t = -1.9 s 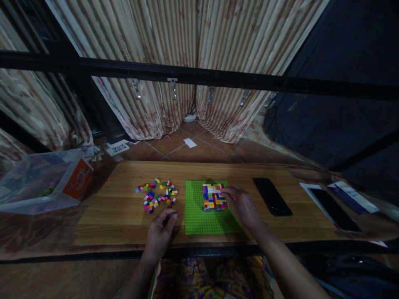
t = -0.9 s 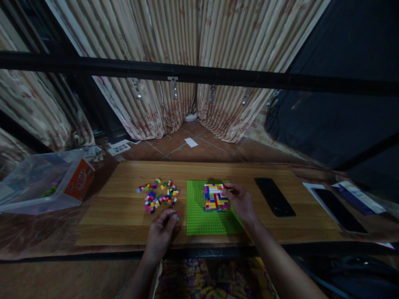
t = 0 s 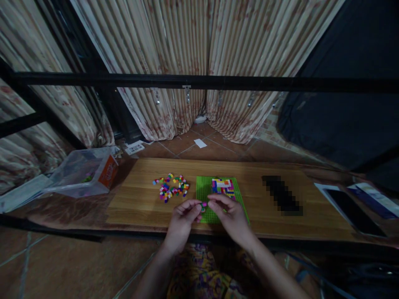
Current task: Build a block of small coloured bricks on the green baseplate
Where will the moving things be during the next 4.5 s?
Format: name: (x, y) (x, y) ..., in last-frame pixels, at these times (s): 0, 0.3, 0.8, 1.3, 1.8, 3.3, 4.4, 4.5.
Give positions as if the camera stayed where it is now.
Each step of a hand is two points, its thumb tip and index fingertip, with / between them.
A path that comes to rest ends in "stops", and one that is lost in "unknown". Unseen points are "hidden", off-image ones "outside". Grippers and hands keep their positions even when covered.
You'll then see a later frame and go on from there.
small pink brick: (204, 204) (206, 204) (224, 196) (229, 187) hidden hidden hidden hidden
small green brick: (203, 210) hidden hidden hidden hidden (190, 209) hidden hidden
left hand: (203, 206)/(202, 205) (207, 206)/(206, 206) (199, 205)/(198, 205) (189, 208)/(189, 207) (189, 209)/(189, 207) (189, 208)/(192, 210) (188, 203)/(186, 204) (188, 203)/(186, 203)
right hand: (212, 202)/(208, 198) (210, 206)/(207, 206) (225, 198)/(222, 198) (229, 187)/(227, 189) (229, 186)/(227, 189) (193, 210)/(186, 206) (228, 186)/(226, 187) (228, 185)/(226, 187)

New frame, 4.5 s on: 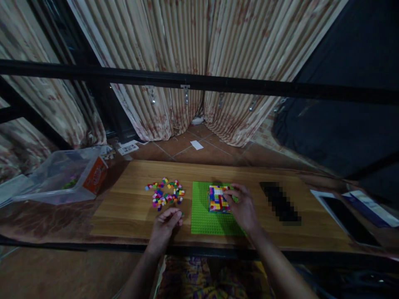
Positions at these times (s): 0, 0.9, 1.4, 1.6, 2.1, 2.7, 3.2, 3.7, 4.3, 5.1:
small green brick: hidden (182, 213) (184, 217) (186, 221) (194, 221) (227, 194) hidden hidden hidden hidden
small red brick: hidden hidden hidden (183, 219) (181, 217) (182, 214) (182, 215) (184, 215) (195, 206) (219, 192)
left hand: (183, 214)/(180, 213) (183, 217)/(181, 211) (185, 221)/(184, 217) (184, 220)/(184, 218) (181, 218)/(181, 214) (182, 219)/(182, 215) (183, 219)/(183, 215) (183, 218)/(184, 214) (198, 210)/(198, 207) (220, 196)/(226, 187)
right hand: (226, 194)/(224, 195) (219, 209)/(216, 201) (185, 217)/(183, 220) (188, 217)/(186, 220) (199, 221)/(192, 221) (230, 198)/(226, 196) (224, 196)/(221, 194) (223, 194)/(223, 193) (250, 203)/(248, 202) (246, 210)/(241, 208)

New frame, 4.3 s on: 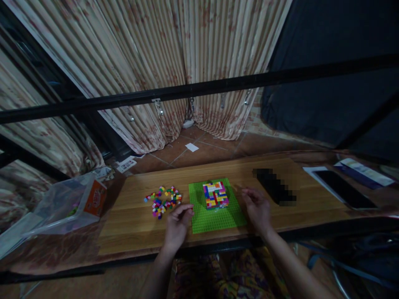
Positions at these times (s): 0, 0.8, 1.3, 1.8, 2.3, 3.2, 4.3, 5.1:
small red brick: (191, 208) (212, 189) hidden hidden hidden hidden hidden hidden
left hand: (193, 210)/(194, 207) (213, 193)/(217, 183) (213, 193)/(218, 180) (213, 194)/(215, 190) (212, 197)/(217, 193) (178, 201)/(182, 195) (207, 228)/(209, 221) (208, 234)/(211, 227)
right hand: (243, 193)/(242, 193) (242, 201)/(237, 200) (242, 202)/(237, 200) (242, 202)/(237, 201) (242, 203)/(238, 201) (242, 204)/(239, 203) (214, 230)/(210, 220) (216, 231)/(211, 221)

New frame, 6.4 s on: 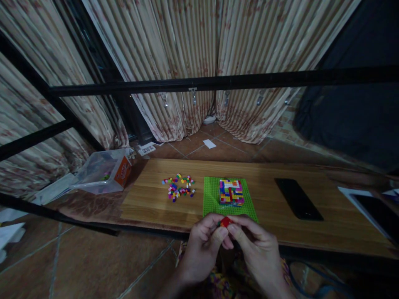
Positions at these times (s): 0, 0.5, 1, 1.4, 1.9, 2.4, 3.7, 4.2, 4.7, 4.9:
handful of small coloured bricks: (225, 223) (225, 219) (223, 217) (221, 217) (210, 206) (206, 218) (199, 219) (200, 217) (203, 219) (204, 219)
small white brick: hidden hidden hidden (228, 220) (234, 210) (220, 216) (229, 187) hidden hidden hidden
small yellow brick: hidden hidden hidden hidden (230, 210) (217, 216) (210, 217) (210, 215) (216, 218) (217, 218)
left hand: (227, 228)/(232, 227) (224, 220)/(230, 230) (225, 225)/(226, 215) (221, 225)/(225, 213) (212, 212)/(211, 207) (221, 216)/(217, 215) (211, 217)/(209, 218) (211, 215)/(210, 215) (216, 216)/(215, 216) (218, 217)/(216, 215)
right hand: (230, 227)/(228, 220) (230, 228)/(229, 220) (231, 219)/(228, 217) (233, 219)/(226, 219) (236, 210)/(230, 205) (223, 216)/(218, 213) (230, 186)/(228, 190) (231, 191)/(225, 193) (223, 219)/(217, 213) (222, 220)/(216, 217)

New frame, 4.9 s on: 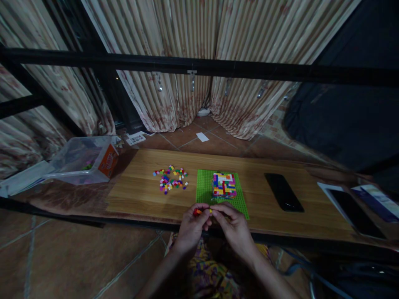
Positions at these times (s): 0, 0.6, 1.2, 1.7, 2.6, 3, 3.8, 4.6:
handful of small coloured bricks: (198, 212) (191, 213) (191, 209) (193, 204) (207, 207) (206, 207) (189, 205) (189, 204)
small yellow brick: (211, 211) (220, 186) (220, 180) hidden hidden hidden hidden hidden
left hand: (211, 210)/(210, 208) (203, 210)/(201, 209) (201, 209)/(198, 208) (200, 206)/(198, 201) (212, 212)/(209, 209) (208, 212)/(210, 206) (193, 208)/(191, 208) (193, 206)/(190, 207)
right hand: (215, 213)/(210, 210) (223, 189)/(219, 190) (221, 180)/(219, 183) (222, 185)/(216, 186) (211, 206)/(208, 205) (209, 204)/(209, 209) (222, 181)/(220, 181) (220, 181)/(218, 183)

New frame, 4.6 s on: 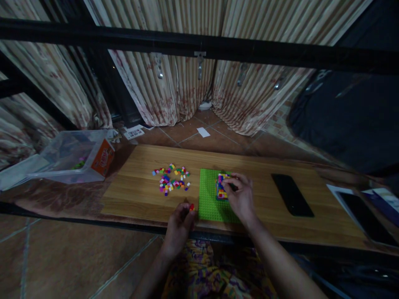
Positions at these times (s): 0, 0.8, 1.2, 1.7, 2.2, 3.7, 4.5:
handful of small coloured bricks: (191, 208) (201, 216) (202, 214) (201, 213) hidden (207, 203) (217, 220)
red square brick: hidden hidden hidden (221, 202) (219, 184) hidden hidden
left hand: (196, 211)/(192, 211) (201, 214)/(204, 217) (207, 217)/(206, 214) (206, 216)/(206, 214) (217, 203)/(216, 186) (212, 207)/(213, 197) (219, 225)/(218, 213)
right hand: (225, 183)/(223, 184) (205, 212)/(200, 213) (208, 213)/(206, 218) (223, 203)/(220, 206) (221, 184)/(222, 189) (230, 200)/(221, 190) (225, 220)/(218, 214)

